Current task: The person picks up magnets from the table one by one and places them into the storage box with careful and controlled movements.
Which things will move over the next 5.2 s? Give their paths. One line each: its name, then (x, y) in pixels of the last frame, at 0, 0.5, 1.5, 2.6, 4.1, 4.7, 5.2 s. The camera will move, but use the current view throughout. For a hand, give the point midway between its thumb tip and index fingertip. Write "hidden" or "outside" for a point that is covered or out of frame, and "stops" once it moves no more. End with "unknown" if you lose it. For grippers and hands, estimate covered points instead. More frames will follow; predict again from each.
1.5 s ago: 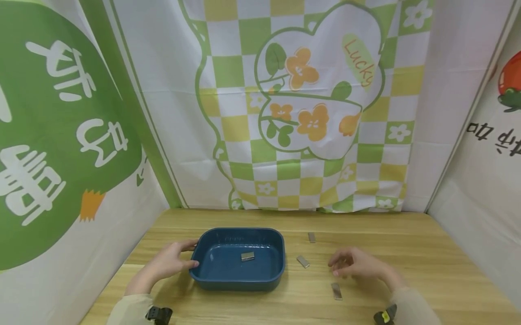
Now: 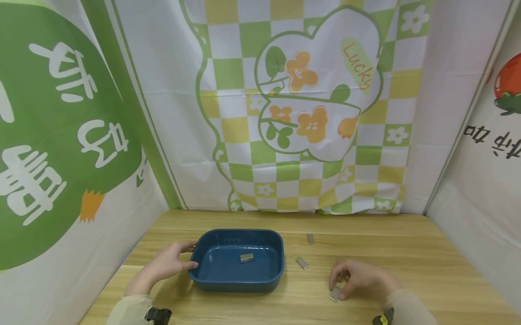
silver rectangular magnet: (335, 293) (335, 293) (334, 287) (332, 274) (315, 255) (308, 249) (300, 246)
right hand: (327, 288) (328, 288) (329, 283) (327, 271) (310, 254) (303, 248) (295, 245)

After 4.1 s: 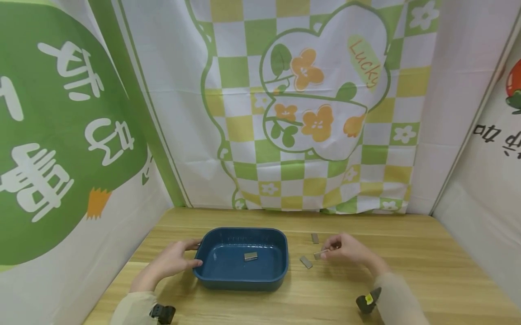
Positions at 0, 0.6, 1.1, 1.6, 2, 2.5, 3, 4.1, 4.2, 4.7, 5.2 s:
silver rectangular magnet: (320, 255) (312, 248) (306, 246) (300, 243) (294, 241) (289, 239) (280, 238) (261, 243) (260, 244) (253, 246) (246, 248)
right hand: (315, 253) (307, 247) (299, 245) (294, 242) (288, 240) (282, 237) (274, 235) (256, 239) (254, 239) (249, 240) (241, 243)

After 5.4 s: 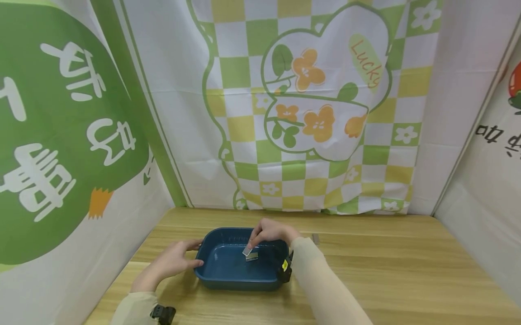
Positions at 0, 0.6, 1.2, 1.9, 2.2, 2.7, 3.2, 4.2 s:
silver rectangular magnet: (247, 250) (235, 278) stops
right hand: (242, 244) (251, 252) (261, 230) (272, 226) (277, 226) (287, 227) (294, 229) (306, 231)

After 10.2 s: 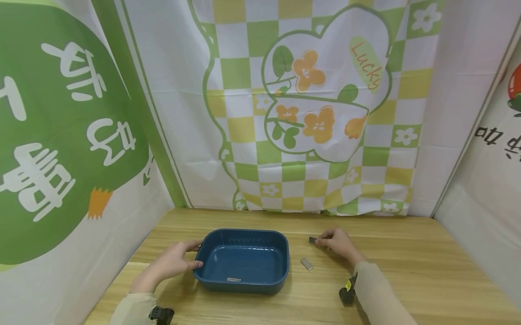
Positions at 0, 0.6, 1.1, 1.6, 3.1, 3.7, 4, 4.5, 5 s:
silver rectangular magnet: (313, 240) (314, 238) (315, 238) (314, 235) (302, 230) (294, 230) (289, 231) (280, 230) (273, 229)
right hand: (309, 239) (309, 238) (310, 237) (309, 235) (298, 229) (290, 229) (285, 229) (277, 229) (269, 227)

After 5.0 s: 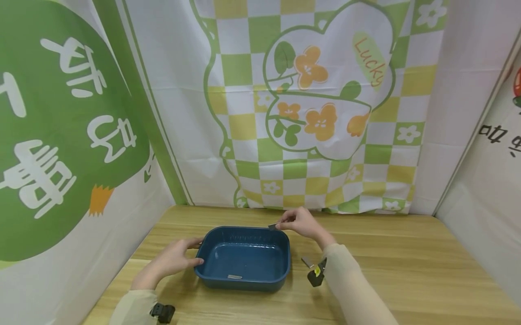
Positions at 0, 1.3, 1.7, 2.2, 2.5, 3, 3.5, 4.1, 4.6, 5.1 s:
silver rectangular magnet: (274, 227) (256, 227) (253, 226) (248, 226) (246, 228) (245, 231) (254, 239) (249, 251) stops
right hand: (270, 225) (253, 224) (250, 224) (246, 224) (244, 226) (243, 229) (245, 234) (249, 229) (257, 228) (264, 227)

